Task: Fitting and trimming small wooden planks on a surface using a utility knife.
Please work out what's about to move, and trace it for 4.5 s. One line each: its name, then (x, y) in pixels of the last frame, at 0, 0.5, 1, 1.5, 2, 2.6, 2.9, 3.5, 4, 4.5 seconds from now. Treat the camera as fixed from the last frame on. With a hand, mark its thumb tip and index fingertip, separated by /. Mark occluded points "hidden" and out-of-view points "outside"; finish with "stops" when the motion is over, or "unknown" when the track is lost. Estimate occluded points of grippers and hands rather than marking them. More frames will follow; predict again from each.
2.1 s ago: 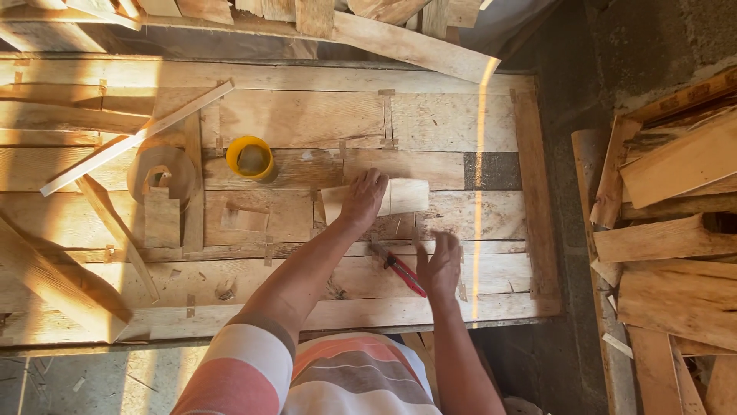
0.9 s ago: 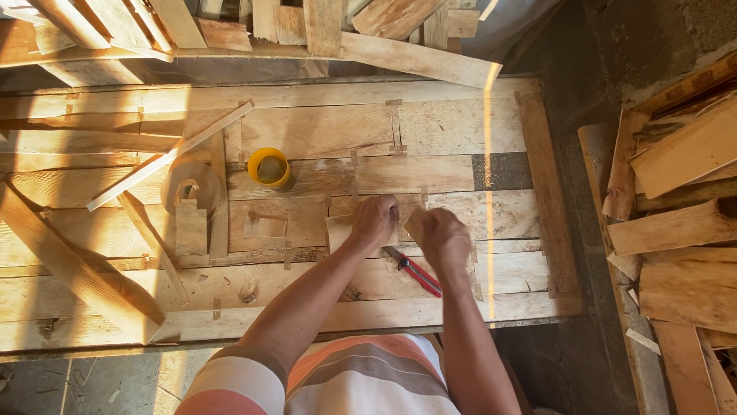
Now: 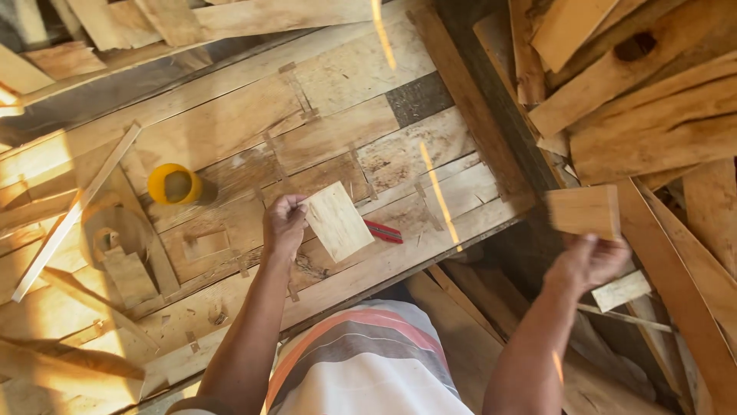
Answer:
pale rectangular veneer piece: (337, 221) (345, 227) (354, 240) (374, 222) (436, 104) (418, 92) stops
short veneer offcut: (584, 212) (631, 225) (618, 231) stops
left hand: (306, 204)/(307, 198) (311, 216)/(310, 210) (328, 215)/(333, 207) (368, 193)/(369, 164) (384, 146)/(385, 123) (388, 132)/(395, 111) (388, 129)/(393, 110) (381, 134)/(390, 111) stops
right hand: (592, 226)/(600, 232) (666, 250)/(674, 250) (523, 205)/(516, 203) (398, 202)/(394, 191) (462, 91)/(467, 86) (438, 79)/(442, 77) (439, 86)/(439, 83) (439, 88)/(438, 83) stops

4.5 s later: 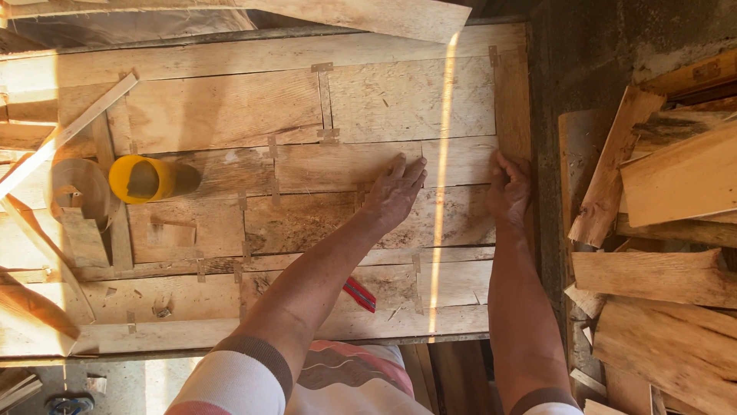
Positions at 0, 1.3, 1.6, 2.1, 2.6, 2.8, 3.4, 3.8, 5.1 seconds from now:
red utility knife: (358, 293) hidden hidden (458, 281) (501, 161) (497, 152) (494, 150) (495, 158) (495, 147)
pale rectangular veneer piece: (461, 161) (459, 157) (455, 154) (454, 149) stops
left hand: (401, 192)/(426, 170) (435, 189)/(432, 183) (445, 184)/(472, 165) (451, 172)/(482, 162) (457, 171)/(482, 148) (445, 165)/(485, 149) (451, 170)/(482, 149) (449, 163)/(478, 149) (438, 167)/(462, 159)
right hand: (498, 167)/(495, 156) (336, 285)/(340, 263) (332, 281)/(338, 262) (454, 276)/(457, 271) (504, 176)/(516, 153) (501, 157)/(510, 137) (502, 167)/(505, 138) (503, 178)/(504, 150) (499, 157)/(505, 133)

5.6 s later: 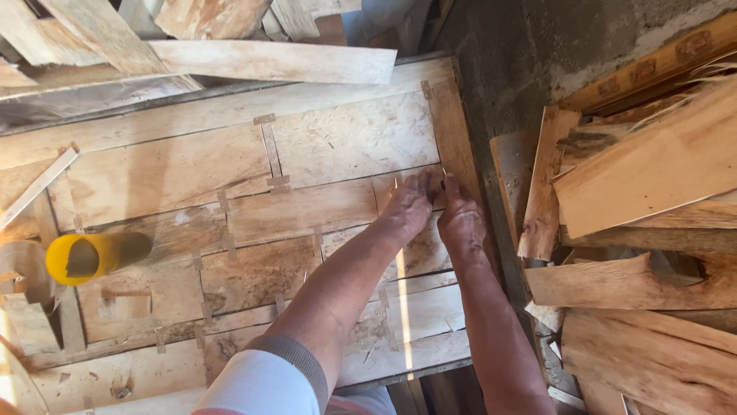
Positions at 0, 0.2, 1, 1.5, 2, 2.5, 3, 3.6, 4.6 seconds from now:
red utility knife: (446, 183) (447, 183) (460, 203) (449, 187) (446, 181) (446, 188) (458, 199) (447, 182) (445, 185)
left hand: (404, 219)/(421, 191) (401, 215)/(419, 196) (411, 208)/(437, 189) (411, 219)/(430, 193) (414, 212)/(432, 189) (414, 214)/(432, 192) (417, 214)/(434, 190) (416, 212)/(425, 201) (409, 219)/(431, 194)
right hand: (452, 204)/(449, 174) (458, 208)/(454, 172) (465, 217)/(464, 193) (456, 200)/(456, 177) (461, 205)/(458, 181) (454, 202)/(451, 176) (459, 211)/(460, 190) (452, 196)/(453, 172) (451, 198)/(451, 177)

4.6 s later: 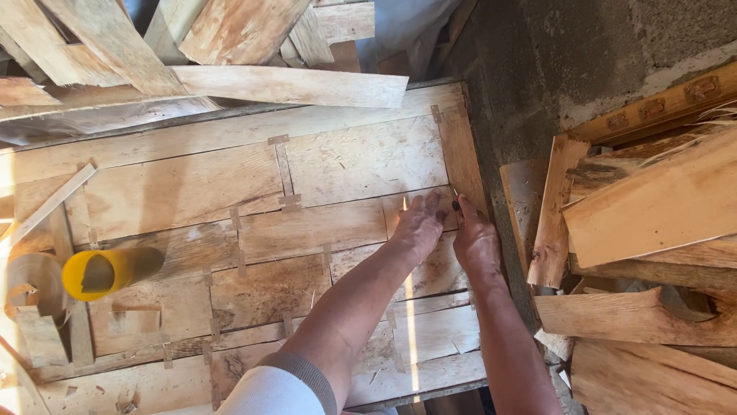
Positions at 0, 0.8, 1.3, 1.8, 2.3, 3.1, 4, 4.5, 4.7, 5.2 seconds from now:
red utility knife: (457, 204) (456, 204) (454, 202) (463, 212) (456, 201) (453, 201) (454, 205) (454, 214) (461, 218) (466, 222)
pale rectangular veneer piece: (417, 212) (417, 212) (415, 211) (419, 209) (418, 210) (416, 211) (417, 213) (414, 220) (420, 221) (413, 231)
left hand: (421, 237)/(442, 212) (418, 236)/(443, 214) (428, 223)/(442, 209) (422, 234)/(432, 217) (424, 232)/(431, 218) (419, 233)/(428, 216) (417, 232)/(428, 217) (418, 239)/(433, 223) (413, 226)/(427, 200) (395, 243)/(370, 221)
right hand: (463, 218)/(463, 197) (464, 218)/(462, 196) (465, 216)/(460, 193) (474, 225)/(470, 203) (462, 215)/(462, 191) (466, 225)/(461, 192) (458, 222)/(456, 197) (459, 230)/(458, 206) (462, 236)/(466, 212) (457, 233)/(473, 213)

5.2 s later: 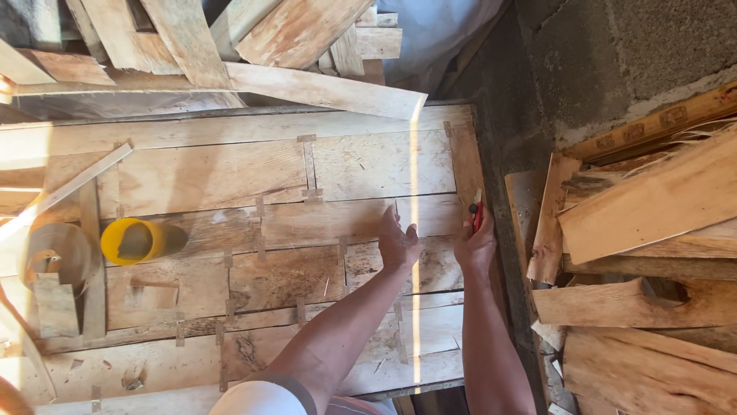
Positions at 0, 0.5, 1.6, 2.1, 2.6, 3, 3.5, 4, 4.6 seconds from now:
red utility knife: (476, 212) (482, 213) (481, 225) (485, 232) (463, 244) (507, 289) (403, 262) (371, 238) (367, 235)
pale rectangular veneer piece: (430, 216) (434, 220) (431, 231) (424, 233) (402, 261) (338, 238) (335, 245) (334, 240) (333, 238)
left hand: (413, 226)/(391, 204) (412, 224)/(395, 218) (399, 231)/(399, 228) (384, 225)/(386, 222) (361, 256)/(364, 253) (309, 254)/(310, 251) (350, 250)/(355, 232) (355, 253)/(361, 223) (351, 259)/(361, 225)
right hand: (467, 221)/(483, 205) (469, 217)/(473, 211) (471, 239)/(495, 215) (469, 242)/(469, 237) (448, 254)/(442, 258) (490, 303)/(490, 288) (412, 280)/(404, 249) (374, 254)/(377, 230) (375, 252)/(375, 229)

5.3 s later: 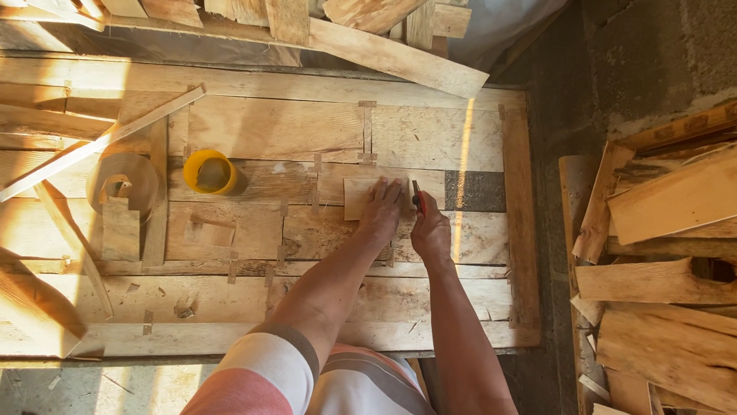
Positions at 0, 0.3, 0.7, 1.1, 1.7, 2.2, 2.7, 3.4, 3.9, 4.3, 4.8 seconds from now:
red utility knife: (418, 199) (411, 197) (410, 194) (416, 203) (408, 199) (410, 209) (415, 206) (405, 257) (420, 269) stops
pale rectangular veneer piece: (375, 199) (375, 200) (374, 198) (375, 198) (373, 199) (374, 200) (375, 201) (380, 203) (380, 204) (478, 190) (480, 191)
left hand: (391, 217)/(402, 190) (391, 218)/(403, 187) (392, 210)/(403, 187) (389, 214)/(402, 186) (392, 215)/(402, 187) (393, 215)/(403, 188) (394, 210)/(403, 186) (360, 201)/(361, 191) (350, 213)/(340, 206) (422, 207)/(432, 193) (434, 204)/(451, 189)
right hand: (422, 214)/(425, 193) (417, 213)/(417, 191) (419, 210)/(416, 187) (420, 215)/(419, 197) (412, 212)/(413, 194) (413, 219)/(413, 204) (420, 219)/(421, 197) (423, 261)/(425, 256) (406, 217)/(414, 211) (500, 209)/(508, 205) (506, 206)/(512, 201)

